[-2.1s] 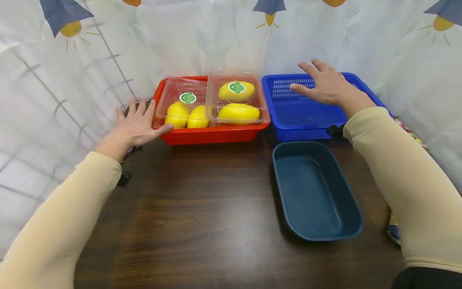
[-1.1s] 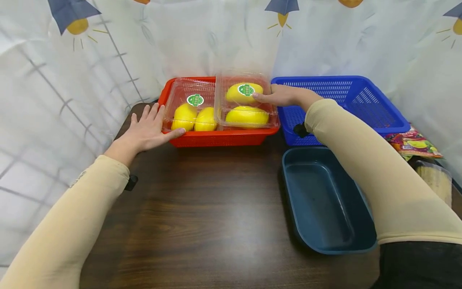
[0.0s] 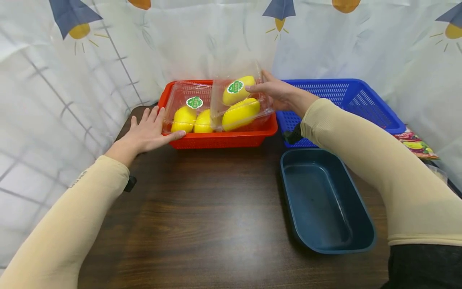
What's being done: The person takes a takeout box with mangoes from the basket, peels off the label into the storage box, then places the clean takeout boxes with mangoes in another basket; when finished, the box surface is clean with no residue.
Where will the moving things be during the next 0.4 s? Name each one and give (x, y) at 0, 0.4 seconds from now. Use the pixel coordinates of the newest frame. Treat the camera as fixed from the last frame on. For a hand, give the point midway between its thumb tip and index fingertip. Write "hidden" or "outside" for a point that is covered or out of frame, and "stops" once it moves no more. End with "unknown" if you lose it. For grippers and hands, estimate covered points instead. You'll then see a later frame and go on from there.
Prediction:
right hand: (243, 74) (252, 70)

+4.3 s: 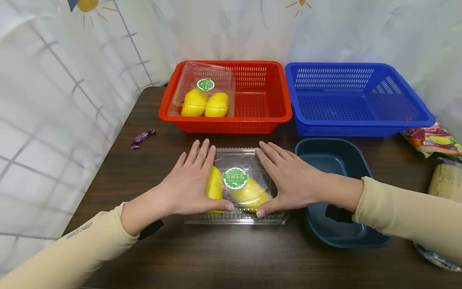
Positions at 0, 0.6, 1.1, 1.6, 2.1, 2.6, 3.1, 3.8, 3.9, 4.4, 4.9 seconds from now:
right hand: (247, 181) (247, 179) (221, 182) (219, 184) (218, 184) (222, 177) (276, 146) (302, 164) (301, 166) stops

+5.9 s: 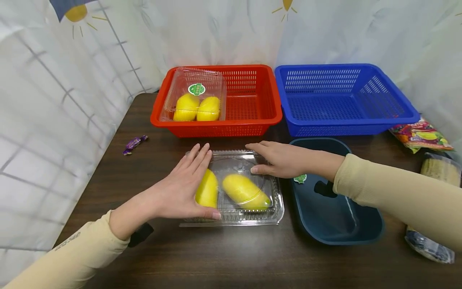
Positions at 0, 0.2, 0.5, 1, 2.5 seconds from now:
left hand: (208, 183) (204, 177) (200, 173) (209, 168) (191, 148)

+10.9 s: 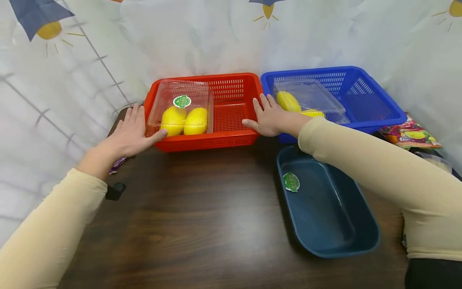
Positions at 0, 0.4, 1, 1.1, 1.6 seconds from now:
right hand: (243, 109) (242, 110) (241, 109) (241, 109) (200, 83)

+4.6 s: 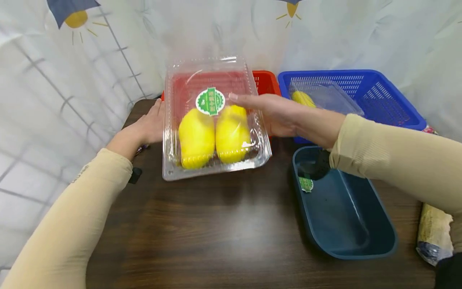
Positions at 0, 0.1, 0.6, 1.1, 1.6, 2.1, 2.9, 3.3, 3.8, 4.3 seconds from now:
clear plastic box with two mangoes: (214, 117) (216, 138) (238, 195) (237, 196) (239, 197) (238, 197) (239, 197) (239, 198) (235, 202) (233, 201)
clear plastic box with two mangoes: (214, 119) (216, 138) (238, 195) (237, 196) (239, 197) (238, 197) (239, 197) (239, 198) (235, 202) (233, 201)
left hand: (165, 113) (167, 113) (169, 114) (168, 114) (168, 114) (203, 130) (221, 180) (223, 180) (223, 180) (207, 201)
right hand: (223, 99) (227, 120) (244, 176) (247, 181) (251, 184) (253, 183) (251, 183) (255, 159) (235, 162) (239, 163)

